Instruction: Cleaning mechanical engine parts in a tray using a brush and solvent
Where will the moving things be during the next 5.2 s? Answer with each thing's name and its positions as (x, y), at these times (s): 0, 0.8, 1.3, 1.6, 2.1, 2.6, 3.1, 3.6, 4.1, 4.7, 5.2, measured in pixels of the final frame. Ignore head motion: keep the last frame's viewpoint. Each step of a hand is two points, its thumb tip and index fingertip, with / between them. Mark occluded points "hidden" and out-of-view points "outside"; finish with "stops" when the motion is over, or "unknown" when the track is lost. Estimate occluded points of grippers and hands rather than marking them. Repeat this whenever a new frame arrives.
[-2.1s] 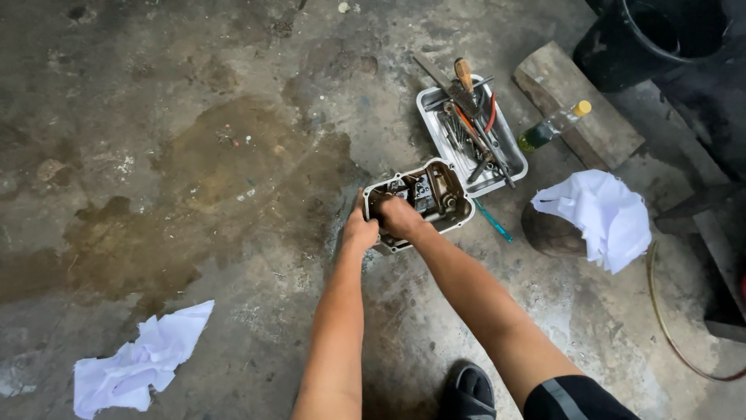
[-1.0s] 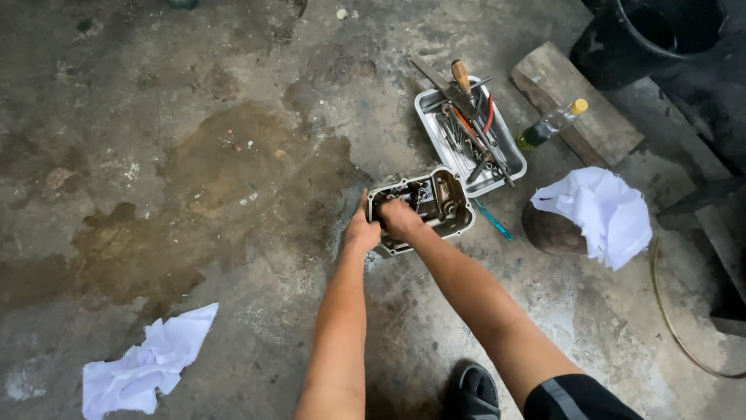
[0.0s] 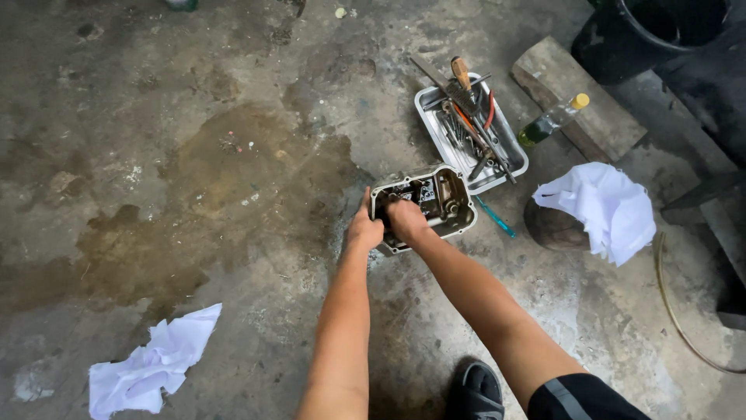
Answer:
right hand: (397, 216)/(398, 218) (393, 214)/(391, 210) (395, 210)/(394, 210) (402, 201)/(403, 204) (398, 209)/(398, 212) (400, 210)/(400, 211) (398, 215)/(397, 216) (392, 214)/(392, 215) (391, 217)/(393, 218) (404, 205)/(404, 194) (408, 209)/(404, 200)

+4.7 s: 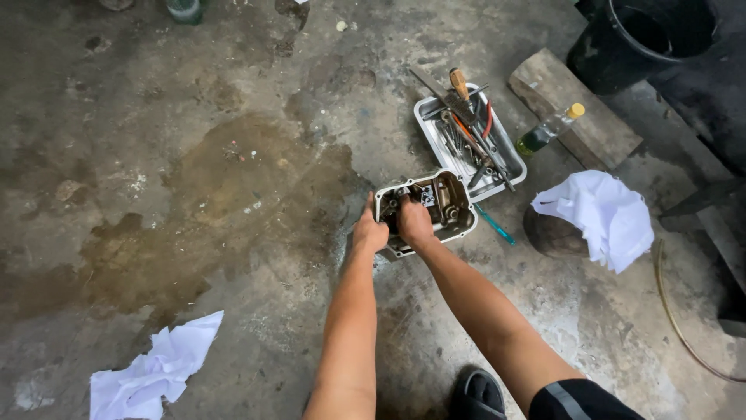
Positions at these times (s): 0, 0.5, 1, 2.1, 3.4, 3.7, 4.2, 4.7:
right hand: (405, 213)/(404, 201) (408, 216)/(404, 208) (410, 220)/(407, 216) (408, 210)/(409, 210) (406, 203)/(401, 199) stops

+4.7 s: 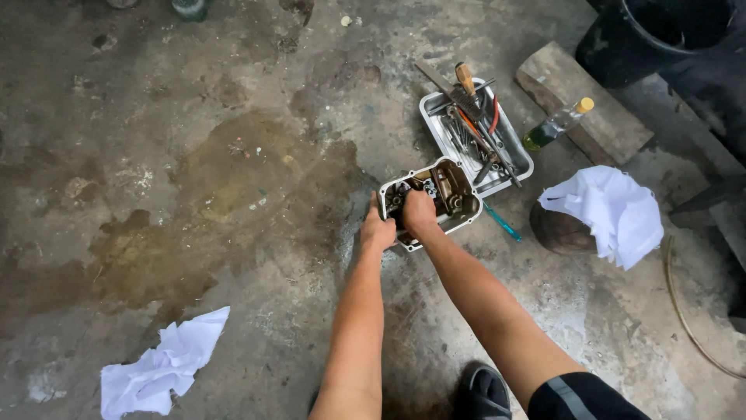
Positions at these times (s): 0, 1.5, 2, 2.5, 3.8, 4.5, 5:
left hand: (389, 217)/(373, 192) (387, 217)/(373, 202) (388, 218)/(370, 214) (394, 220)/(380, 223) (390, 213)/(381, 218) (385, 205)/(377, 211) (389, 205)/(377, 211)
right hand: (415, 201)/(411, 205) (409, 201)/(404, 194) (402, 191)/(405, 198) (401, 198)/(402, 202) (398, 194)/(402, 195) (407, 191)/(402, 192) (415, 185)/(412, 182)

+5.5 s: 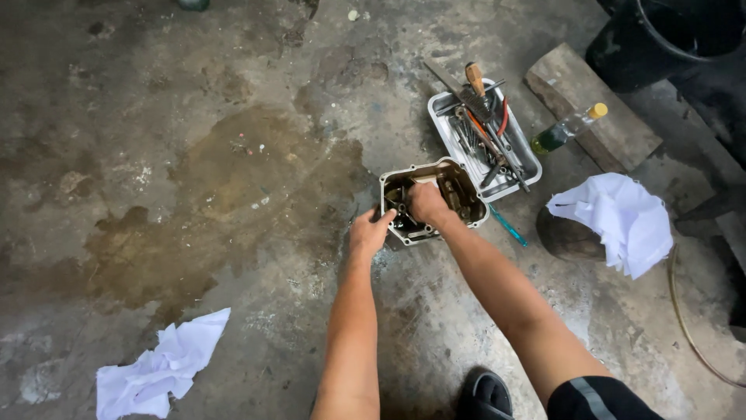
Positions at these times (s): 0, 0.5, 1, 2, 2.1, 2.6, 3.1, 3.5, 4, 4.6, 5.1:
metal engine crankcase cover: (434, 202) (435, 202) (437, 204) (428, 203) (429, 205) (428, 201) (449, 202) (449, 205) (451, 204) (425, 203) (422, 206)
left hand: (398, 210)/(384, 210) (396, 205)/(384, 207) (398, 205)/(385, 208) (432, 243)/(404, 247) (422, 242)/(404, 247) (409, 236)/(397, 237) (401, 220)/(398, 209) (401, 219)/(399, 203) (398, 217)/(397, 196) (395, 236)/(379, 223) (387, 243)/(373, 224)
right hand: (413, 205)/(420, 203) (417, 202)/(419, 203) (426, 198)/(425, 200) (436, 193)/(433, 194) (437, 196)/(437, 196) (438, 196)/(438, 198) (452, 202)/(450, 205) (459, 199)/(458, 200) (444, 202)/(446, 203) (416, 199)/(417, 201) (404, 193)/(407, 189)

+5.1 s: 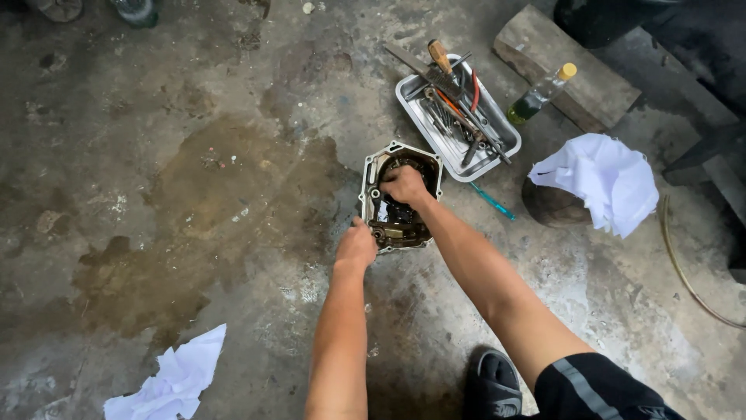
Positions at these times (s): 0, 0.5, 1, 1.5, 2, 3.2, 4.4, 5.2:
right hand: (381, 184)/(383, 180) (386, 195)/(381, 187) (385, 190)/(379, 184) (388, 176)/(385, 172) (385, 192)/(382, 190) (381, 201)/(381, 197) stops

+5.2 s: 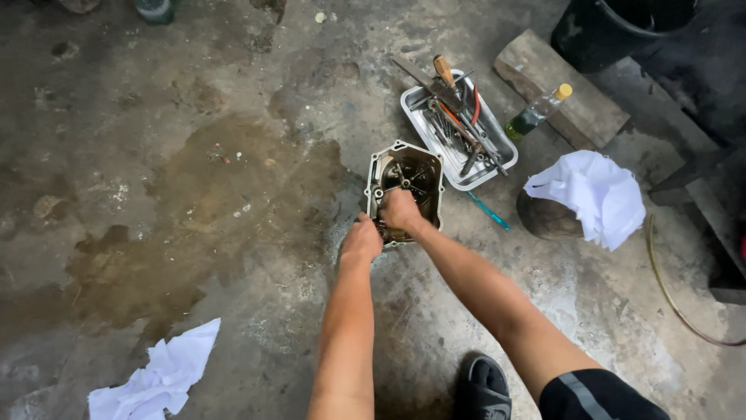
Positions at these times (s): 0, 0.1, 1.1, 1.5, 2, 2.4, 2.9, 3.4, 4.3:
left hand: (373, 234)/(360, 220) (372, 235)/(360, 221) (370, 234)/(357, 218) (364, 227)/(354, 214) (370, 216)/(348, 217) (365, 214)/(351, 213) (375, 206)/(345, 201) (379, 202)/(371, 217) (367, 213)/(365, 221)
right hand: (384, 210)/(381, 208) (387, 206)/(384, 203) (386, 202)/(383, 200) (388, 206)/(383, 201) (388, 188)/(384, 182) (380, 187)/(378, 179) (399, 191)/(390, 184) (404, 183)/(404, 186) (412, 198)/(411, 197)

